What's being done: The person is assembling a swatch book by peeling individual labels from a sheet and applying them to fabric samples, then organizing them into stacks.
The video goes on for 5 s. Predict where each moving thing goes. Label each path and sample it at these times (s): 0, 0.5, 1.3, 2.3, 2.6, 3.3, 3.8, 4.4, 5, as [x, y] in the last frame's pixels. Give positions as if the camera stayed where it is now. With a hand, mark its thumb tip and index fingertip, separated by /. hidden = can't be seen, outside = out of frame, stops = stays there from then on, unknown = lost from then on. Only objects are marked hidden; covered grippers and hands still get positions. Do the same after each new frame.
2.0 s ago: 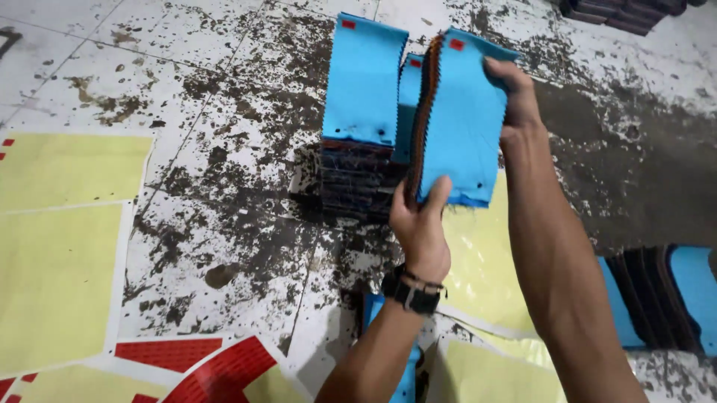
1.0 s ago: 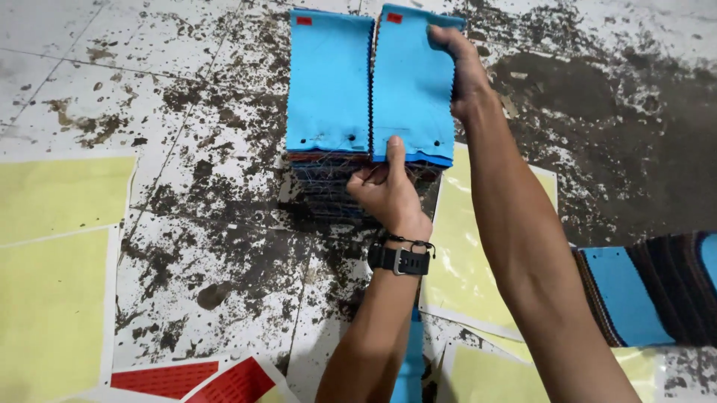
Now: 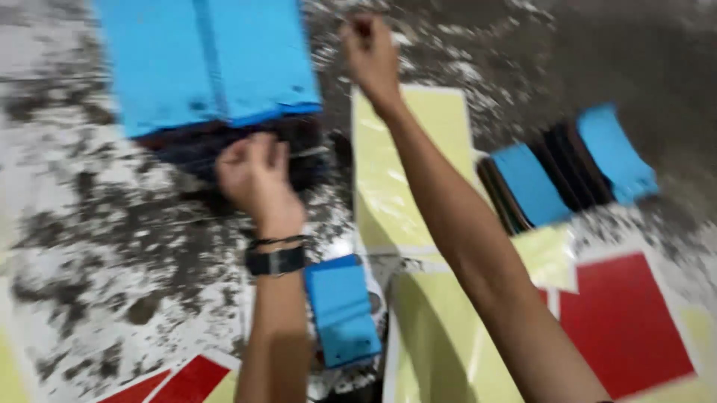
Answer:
blue fabric swatch bundle: [529, 186] [529, 186] [540, 201] [504, 249] [460, 269] [346, 328] [354, 323] [339, 321] [323, 341]
left hand: [258, 140]/[245, 147] [450, 233]/[445, 226] [500, 178]/[496, 168] [486, 265]/[464, 241] [458, 332]/[429, 271] [299, 368]/[318, 374] [291, 326]/[290, 312] [285, 312]/[299, 310] [292, 318]/[282, 304]
right hand: [345, 34]/[351, 25] [537, 216]/[544, 211] [523, 231]/[512, 227] [525, 230]/[503, 230] [475, 228]/[458, 217] [365, 276]/[351, 267] [368, 282]/[352, 276] [345, 277]/[338, 273] [334, 287]/[357, 268]

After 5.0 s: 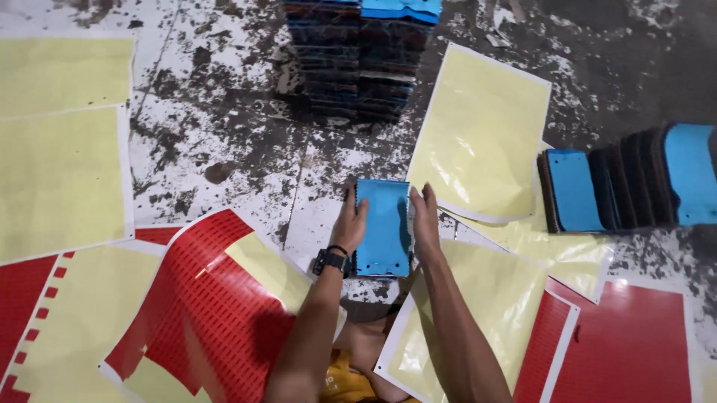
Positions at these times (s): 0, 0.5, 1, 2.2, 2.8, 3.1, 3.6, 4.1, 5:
blue fabric swatch bundle: [571, 191] [571, 191] [571, 191] [574, 203] [579, 215] [555, 227] [548, 250] [437, 273] [364, 241]
left hand: [364, 197]/[352, 188] [361, 192]/[360, 176] [373, 191]/[364, 175] [584, 173]/[590, 150] [599, 205]/[575, 185] [576, 232]/[550, 204] [564, 264]/[539, 249] [414, 322]/[407, 278] [342, 283]/[326, 252]
right hand: [411, 184]/[427, 185] [397, 215]/[411, 217] [407, 202]/[416, 198] [601, 263]/[586, 255] [599, 263]/[580, 260] [602, 250]/[567, 238] [598, 253]/[580, 247] [476, 239]/[458, 231] [380, 199]/[378, 209]

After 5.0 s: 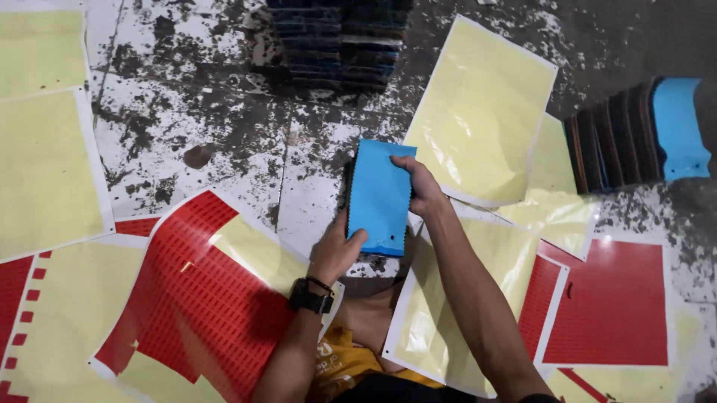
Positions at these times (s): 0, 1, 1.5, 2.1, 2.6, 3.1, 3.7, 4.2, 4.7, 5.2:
blue fabric swatch bundle: [380, 198] [385, 191] [386, 196] [386, 176] [386, 176] [386, 176] [386, 176] hidden hidden hidden
blue fabric swatch bundle: [679, 128] [679, 128] [679, 128] [679, 128] [678, 134] [677, 164] [543, 244] [390, 238] [381, 223] [376, 222]
left hand: [369, 231]/[347, 208] [359, 160]/[360, 151] [358, 161]/[364, 159] [621, 207]/[613, 191] [716, 173]/[664, 150] [708, 185]/[673, 182] [562, 290]/[554, 229] [385, 280]/[356, 235] [362, 266]/[343, 229] [364, 266]/[340, 236]
right hand: [393, 154]/[390, 166] [448, 162]/[423, 159] [465, 163]/[435, 161] outside outside outside/[711, 203] [606, 201]/[591, 198] [399, 189]/[391, 172] [398, 172]/[398, 164] [383, 171]/[395, 154]

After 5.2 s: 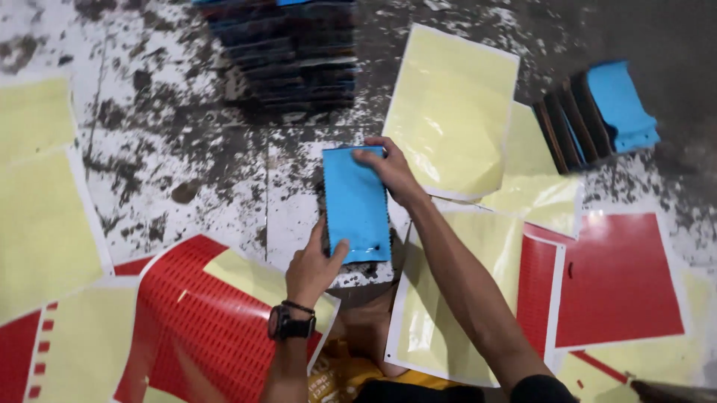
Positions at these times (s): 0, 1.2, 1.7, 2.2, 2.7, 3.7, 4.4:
blue fabric swatch bundle: [356, 205] [367, 194] [367, 194] [367, 194] [367, 194] [367, 194] hidden
blue fabric swatch bundle: [621, 107] [621, 107] [621, 107] [613, 130] [607, 157] [428, 222] [388, 223]
left hand: [344, 243]/[321, 219] [322, 179]/[330, 171] [587, 203]/[587, 198] [663, 173]/[638, 158] [641, 178]/[616, 171] [415, 290]/[389, 232] [361, 271]/[342, 225]
right hand: [355, 152]/[368, 138] [432, 176]/[422, 161] [703, 185]/[709, 182] [696, 163]/[692, 172] [709, 199]/[637, 187] [458, 173]/[441, 169] [403, 173]/[395, 178]

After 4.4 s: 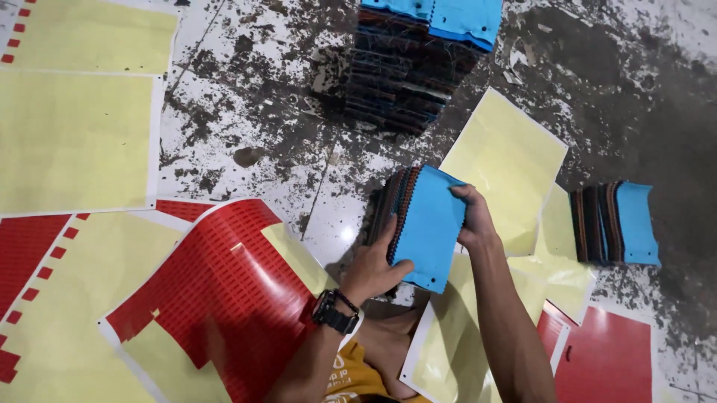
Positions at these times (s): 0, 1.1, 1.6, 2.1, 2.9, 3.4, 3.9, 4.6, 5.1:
blue fabric swatch bundle: [428, 228] [423, 221] [428, 217] [415, 216] [436, 204] stops
yellow backing sheet with a band of red labels: [482, 341] [482, 341] [482, 341] [482, 341] [482, 341] [482, 341] [482, 341] [482, 341] [455, 293]
left hand: [407, 261]/[395, 215] [405, 186]/[402, 167] [404, 178]/[403, 167] [384, 175]/[386, 168] [355, 163]/[365, 174] [467, 238]/[462, 266] [620, 296]/[616, 278] [584, 387]/[582, 372] [512, 348]/[529, 322]
right hand: [458, 185]/[447, 189] [477, 194]/[474, 173] [505, 195]/[486, 170] [476, 194]/[471, 175] [491, 192]/[485, 199] [501, 244]/[495, 235] [626, 373]/[622, 317] [633, 389]/[624, 379] [554, 398]/[564, 390]

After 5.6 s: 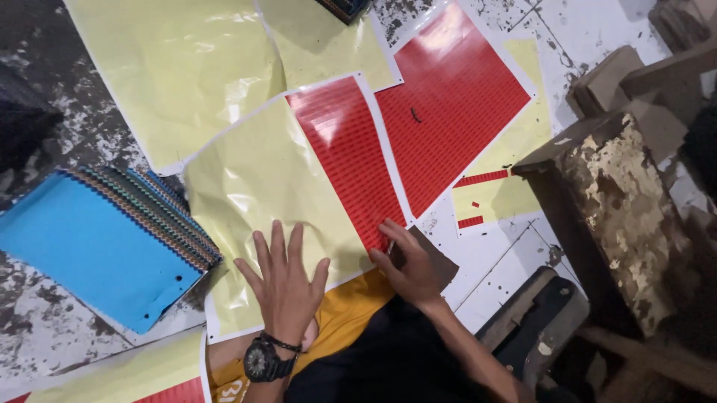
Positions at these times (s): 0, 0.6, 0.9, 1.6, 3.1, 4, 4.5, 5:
left hand: [327, 263]/[300, 227] [357, 249]/[357, 225] [369, 247]/[362, 242] [368, 251]/[371, 247] [369, 248]/[358, 227] [363, 253]/[353, 225] [379, 265]/[369, 231] [371, 249]/[359, 235]
right hand: [374, 254]/[380, 227] [395, 246]/[395, 233] [378, 252]/[385, 239] [382, 251]/[383, 250] [395, 261]/[392, 249] [405, 269]/[395, 252] [389, 280]/[379, 265] [385, 248]/[389, 232]

